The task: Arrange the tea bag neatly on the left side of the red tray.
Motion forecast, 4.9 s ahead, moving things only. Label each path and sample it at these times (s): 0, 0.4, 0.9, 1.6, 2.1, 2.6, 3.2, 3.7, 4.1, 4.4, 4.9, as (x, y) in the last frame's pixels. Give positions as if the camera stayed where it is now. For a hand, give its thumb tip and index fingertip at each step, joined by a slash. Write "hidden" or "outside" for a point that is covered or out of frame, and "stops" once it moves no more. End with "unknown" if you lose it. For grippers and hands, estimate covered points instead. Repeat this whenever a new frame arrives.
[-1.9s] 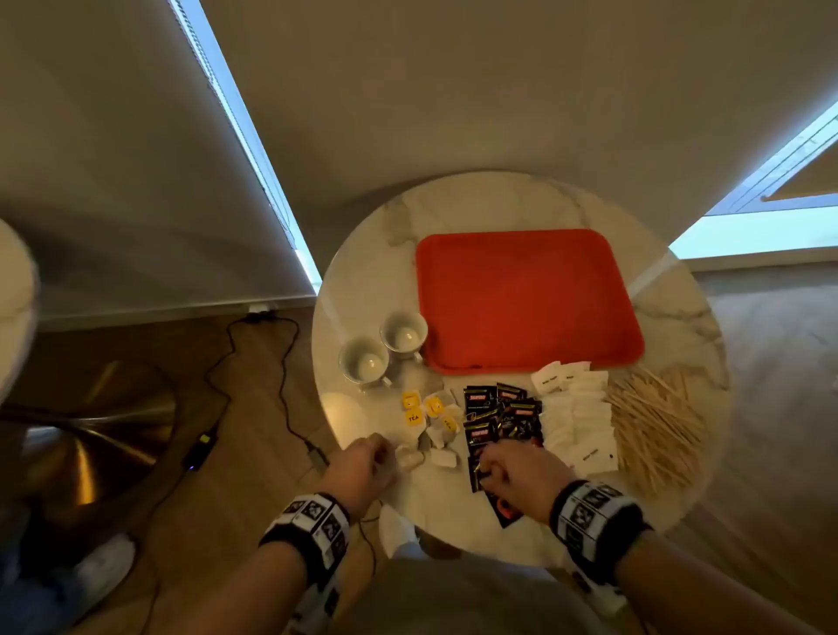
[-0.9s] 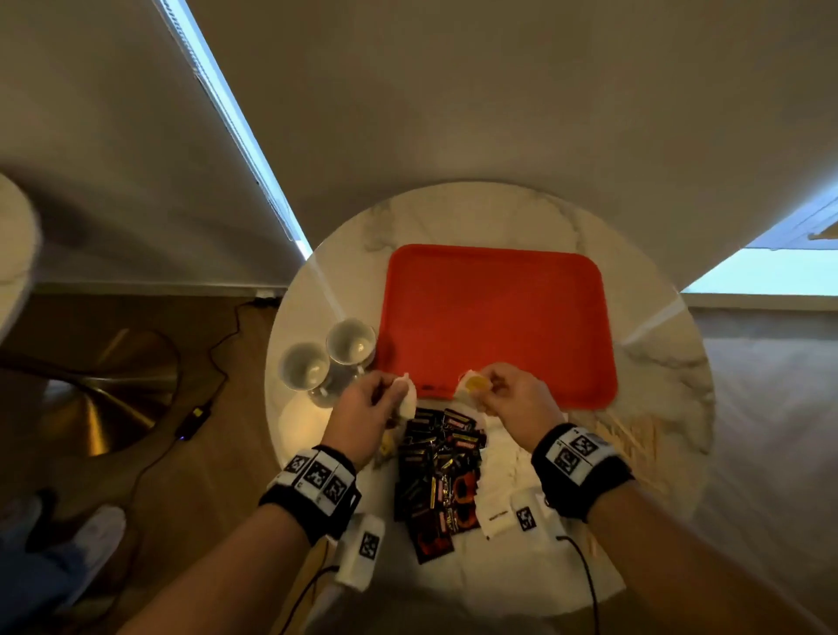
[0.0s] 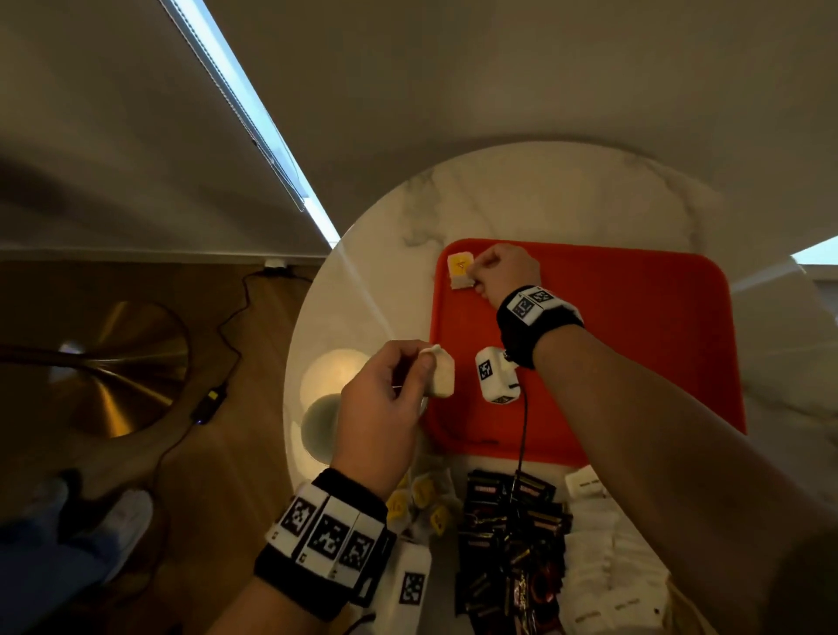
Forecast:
white tea bag: (440, 371) (460, 360) (496, 322) (457, 300) stops
tea bag with yellow tag: hidden hidden hidden hidden hidden (478, 498) (518, 510) (517, 381) (457, 334) stops
tea bag with yellow tag: hidden hidden hidden hidden hidden (478, 511) (517, 522) (460, 488) (421, 478) (413, 482) (415, 487)
white tea bag: hidden hidden hidden hidden hidden hidden hidden (473, 468) (433, 454) (422, 457) (424, 461)
tea bag with yellow tag: hidden hidden hidden hidden hidden (404, 494) (468, 489) (422, 488) (381, 480) (370, 486) (373, 492)
left hand: (425, 357)/(431, 348) (444, 345)/(446, 342) (467, 418)/(472, 424) (403, 506)/(399, 493) (413, 520)/(399, 488) (420, 498)/(414, 486) (505, 502)/(482, 491) (447, 479)/(457, 465) (403, 470)/(416, 461) (395, 474)/(408, 467) (398, 479)/(410, 475)
right hand: (476, 272)/(473, 274) (492, 289)/(489, 315) (505, 324)/(502, 324) (460, 400)/(463, 403) (439, 491)/(433, 468) (486, 486)/(485, 475) (516, 483)/(511, 480) (521, 371)/(520, 366) (466, 327)/(469, 325) (468, 294)/(484, 307) (466, 304)/(485, 304)

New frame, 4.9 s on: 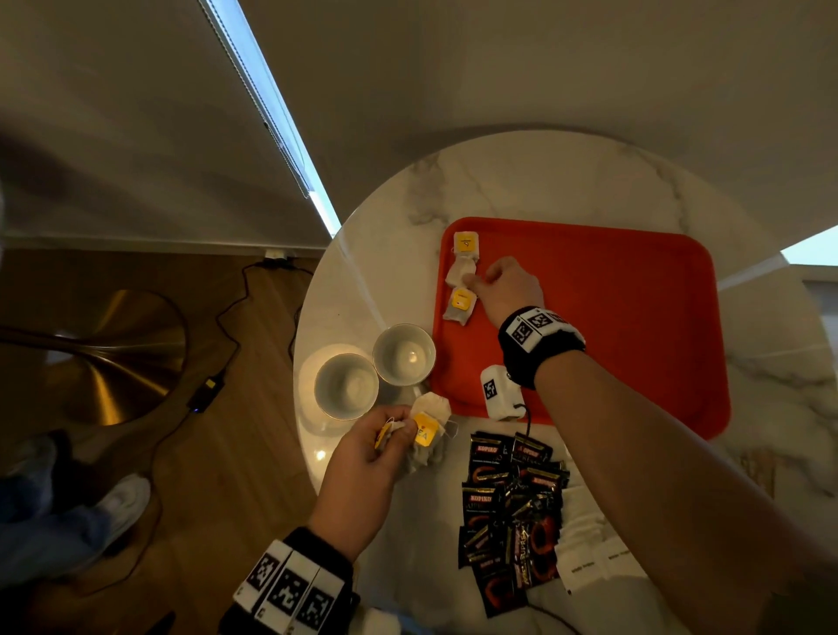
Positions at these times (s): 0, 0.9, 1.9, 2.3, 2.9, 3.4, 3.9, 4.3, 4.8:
tea bag with yellow tag: (424, 431) (494, 385) (453, 329) stops
white tea bag: (433, 406) (455, 361) (438, 370) (477, 355) (454, 372) (456, 365) stops
white tea bag: hidden hidden hidden hidden hidden (512, 446) (535, 296) (489, 251) (488, 248)
white tea bag: hidden hidden hidden hidden hidden hidden hidden (458, 361) (482, 342)
tea bag with yellow tag: (385, 433) (434, 387) (405, 386) (430, 416) (453, 407) (471, 400) (447, 373) (424, 343) (455, 318)
left hand: (408, 422)/(420, 419) (450, 368)/(460, 374) (421, 371)/(428, 375) (448, 399)/(452, 417) (424, 405)/(456, 431) (484, 397)/(494, 395) (466, 368)/(468, 356) (442, 347)/(443, 330) (478, 323)/(464, 318)
right hand: (469, 274)/(487, 275) (497, 377)/(501, 366) (454, 330)/(455, 348) (485, 361)/(486, 362) (466, 361)/(481, 371) (506, 430)/(514, 414) (543, 292)/(537, 285) (495, 249)/(498, 241) (498, 287)/(497, 295)

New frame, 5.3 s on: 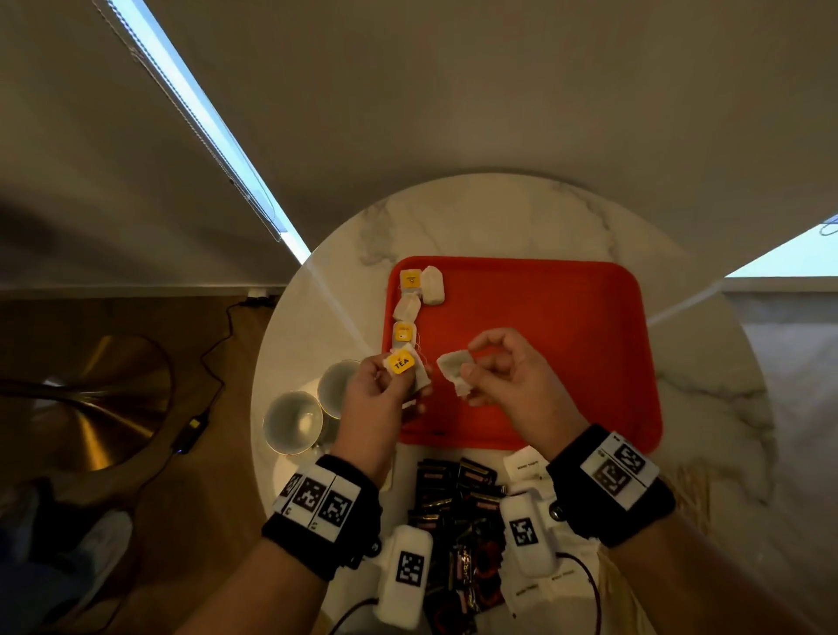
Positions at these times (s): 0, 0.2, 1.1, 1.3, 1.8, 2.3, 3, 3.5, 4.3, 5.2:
white tea bag: (456, 371) (466, 377) (426, 317) stops
tea bag with yellow tag: (405, 365) (418, 372) (367, 378) (376, 370) (436, 376) (429, 347) (428, 352) (428, 352) (432, 347) (428, 342)
tea bag with yellow tag: hidden hidden hidden hidden hidden (380, 465) (379, 463) (420, 448) (404, 444) (425, 370)
tea bag with yellow tag: hidden hidden hidden hidden hidden (357, 477) (360, 495) (381, 427) (371, 430) (387, 423)
left hand: (410, 360)/(411, 358) (421, 364)/(430, 362) (383, 388)/(380, 373) (372, 369)/(387, 370) (414, 402)/(422, 418) (337, 487)/(341, 484) (366, 493)/(356, 489) (406, 416)/(422, 432) (399, 434)/(395, 423) (392, 419)/(404, 420)
right hand: (466, 367)/(469, 354) (476, 358)/(464, 360) (426, 316)/(436, 313) (427, 304)/(441, 314) (443, 370)/(438, 370) (433, 349)/(452, 348) (381, 468)/(381, 451) (429, 452)/(418, 449) (443, 332)/(448, 333) (431, 363)/(437, 366)

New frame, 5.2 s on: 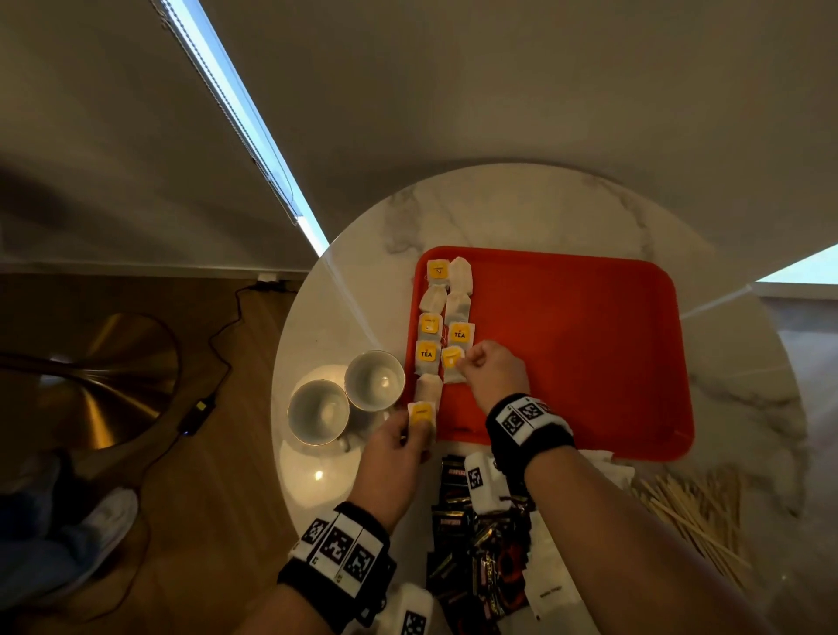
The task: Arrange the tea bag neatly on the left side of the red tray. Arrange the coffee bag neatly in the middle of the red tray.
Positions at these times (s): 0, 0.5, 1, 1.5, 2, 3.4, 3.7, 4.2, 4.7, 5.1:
tea bag with yellow tag: (420, 418) (457, 399) (455, 393) (447, 402) hidden hidden (447, 397) stops
black coffee sachet: hidden hidden hidden hidden hidden hidden hidden hidden (560, 475) (570, 440)
black coffee sachet: hidden hidden hidden hidden hidden hidden hidden hidden (524, 492) (531, 467)
black coffee sachet: hidden hidden hidden hidden hidden hidden hidden (460, 472) (450, 439) (496, 434)
left hand: (424, 414)/(435, 415) (457, 403)/(455, 399) (449, 421)/(446, 383) (442, 431)/(440, 383) (463, 420)/(450, 361) (474, 326)/(456, 290) (485, 417)/(479, 412) (457, 476)/(445, 458) (450, 432)/(455, 431) (515, 440)/(515, 427)
right hand: (460, 357)/(465, 360) (463, 407)/(464, 406) (456, 381)/(474, 378) (452, 378)/(460, 381) (457, 334)/(462, 334) (482, 292)/(481, 287) (496, 420)/(492, 414) (510, 504)/(501, 475) (538, 454)/(530, 446) (538, 425)/(539, 417)

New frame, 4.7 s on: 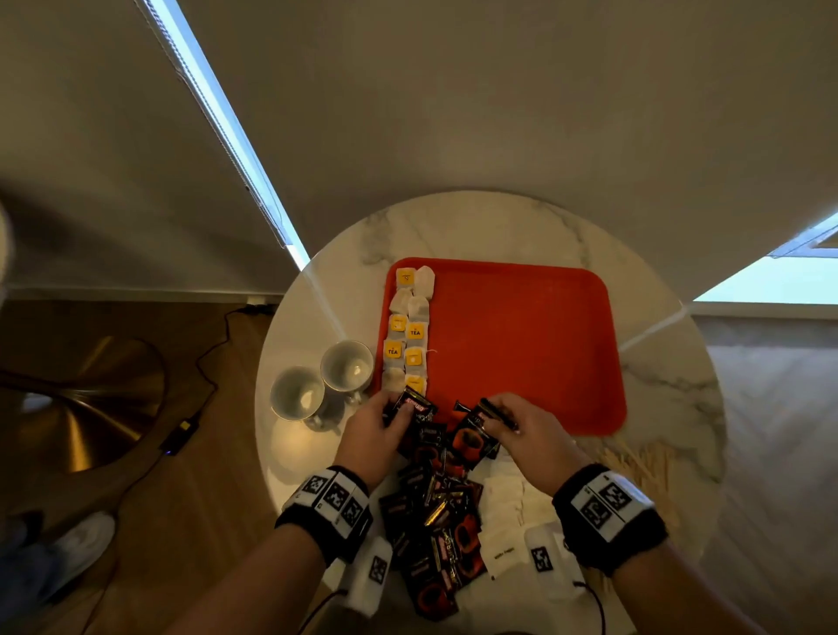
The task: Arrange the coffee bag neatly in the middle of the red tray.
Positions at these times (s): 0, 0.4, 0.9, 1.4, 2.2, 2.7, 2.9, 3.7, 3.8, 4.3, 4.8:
black coffee sachet: (491, 416) (490, 381) (478, 352) (457, 277) (444, 265) stops
black coffee sachet: (469, 443) (469, 415) (455, 370) (423, 340) (443, 314) (470, 313) (489, 286) (475, 277) stops
black coffee sachet: (411, 408) (447, 397) (427, 370) (396, 343) (419, 315) (425, 316) (427, 322) (435, 310) (440, 311) (450, 298) (445, 298)
left hand: (411, 402)/(416, 402) (462, 400)/(464, 393) (443, 372)/(443, 360) (408, 342)/(410, 335) (440, 319)/(435, 306) (440, 319)/(440, 311) (436, 324)/(435, 312) (426, 302)/(431, 303) (431, 303)/(435, 304) (431, 342)/(439, 340) (418, 413)/(425, 410)
right hand: (485, 417)/(479, 412) (481, 388)/(481, 381) (480, 359)/(480, 344) (465, 277)/(469, 272) (448, 317)/(449, 319) (474, 306)/(478, 297) (493, 274)/(506, 269) (476, 272)/(485, 282) (457, 296)/(461, 306) (463, 295)/(464, 298) (456, 342)/(462, 343)

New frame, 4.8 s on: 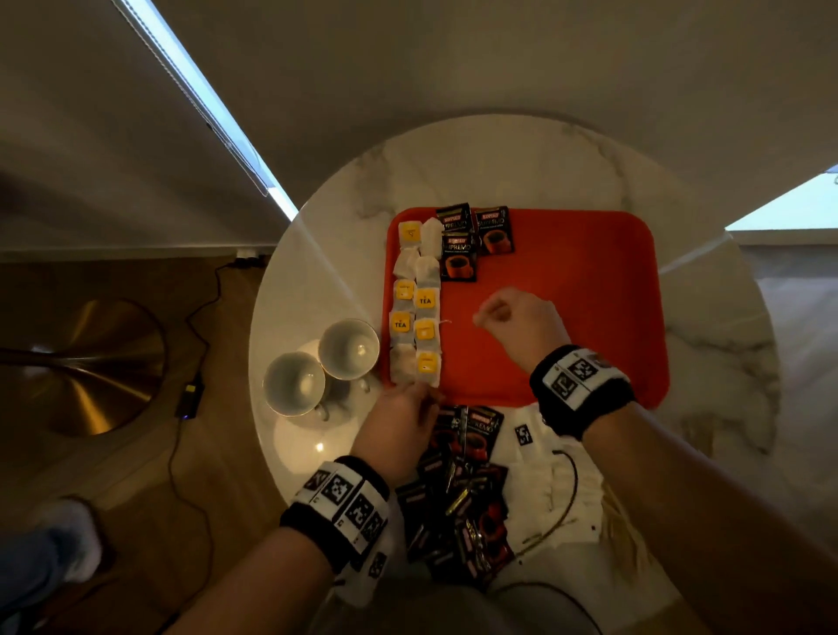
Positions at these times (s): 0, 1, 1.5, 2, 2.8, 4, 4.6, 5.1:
black coffee sachet: hidden (466, 422) (460, 423) (455, 429) (487, 411) (506, 247) (490, 234) (490, 234)
black coffee sachet: hidden (436, 431) (425, 408) (410, 383) (404, 355) (434, 307) (443, 289) (479, 283)
black coffee sachet: hidden hidden (428, 455) (428, 422) (433, 402) (445, 360) (459, 335) (449, 356)
left hand: (434, 402)/(441, 397) (434, 452)/(429, 438) (424, 418)/(419, 400) (413, 395)/(402, 390) (416, 366)/(405, 363) (429, 309)/(426, 307) (440, 287)/(439, 284) (441, 329)/(444, 316)
right hand: (475, 316)/(482, 316) (459, 442)/(476, 412) (478, 429)/(482, 417) (476, 445)/(479, 414) (480, 413)/(503, 377) (525, 250)/(524, 247) (474, 275)/(471, 288) (490, 270)/(495, 253)

